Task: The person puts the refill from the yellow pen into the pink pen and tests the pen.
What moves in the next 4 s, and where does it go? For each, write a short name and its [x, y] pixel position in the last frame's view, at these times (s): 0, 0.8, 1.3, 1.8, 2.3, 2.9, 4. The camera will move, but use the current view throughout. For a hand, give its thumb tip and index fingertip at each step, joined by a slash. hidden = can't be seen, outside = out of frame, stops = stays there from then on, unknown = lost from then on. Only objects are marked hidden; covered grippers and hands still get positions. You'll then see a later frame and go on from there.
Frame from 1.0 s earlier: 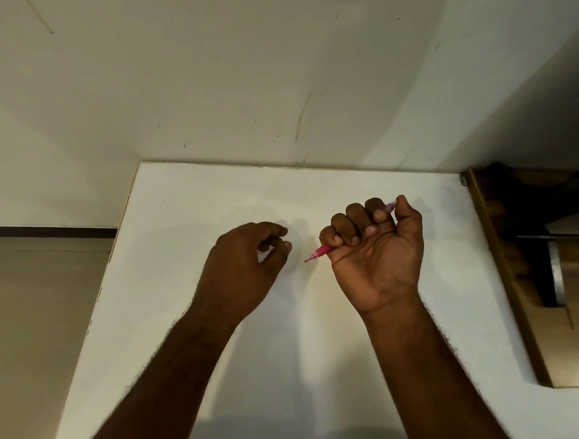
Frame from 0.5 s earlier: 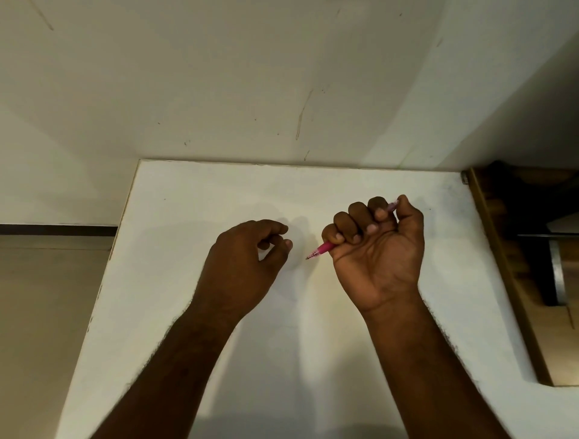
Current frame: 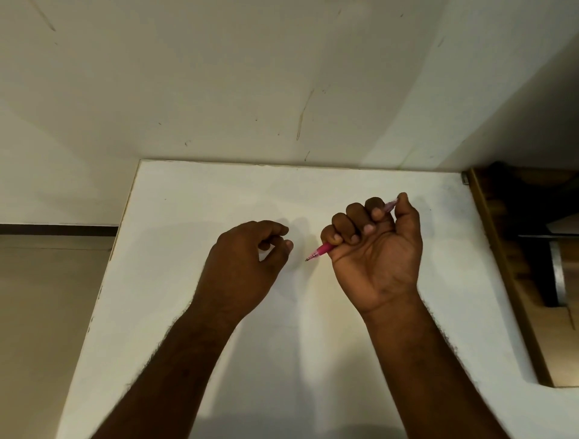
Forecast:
left hand: [288, 241]/[286, 229] [289, 243]/[287, 231] [288, 242]/[286, 230] [289, 242]/[286, 230] [299, 252]/[287, 230] [302, 255]/[289, 226] [297, 251]/[288, 228]
right hand: [392, 194]/[374, 219] [392, 196]/[376, 221] [390, 195]/[376, 220] [397, 197]/[380, 220] [403, 198]/[388, 218] [400, 198]/[384, 217] [401, 197]/[382, 217]

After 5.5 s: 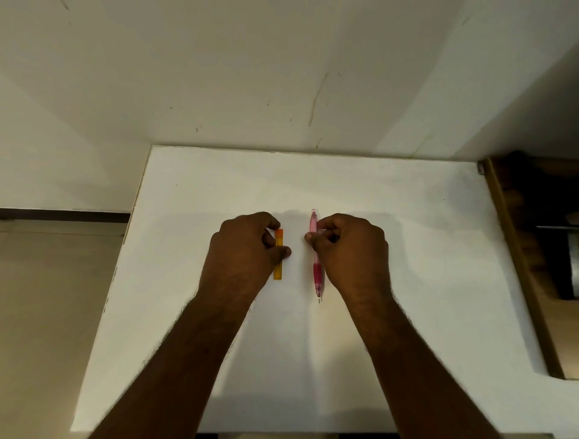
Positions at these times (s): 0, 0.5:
left hand: [291, 245]/[278, 223] [291, 229]/[269, 206]
right hand: [309, 226]/[320, 230] [322, 204]/[334, 203]

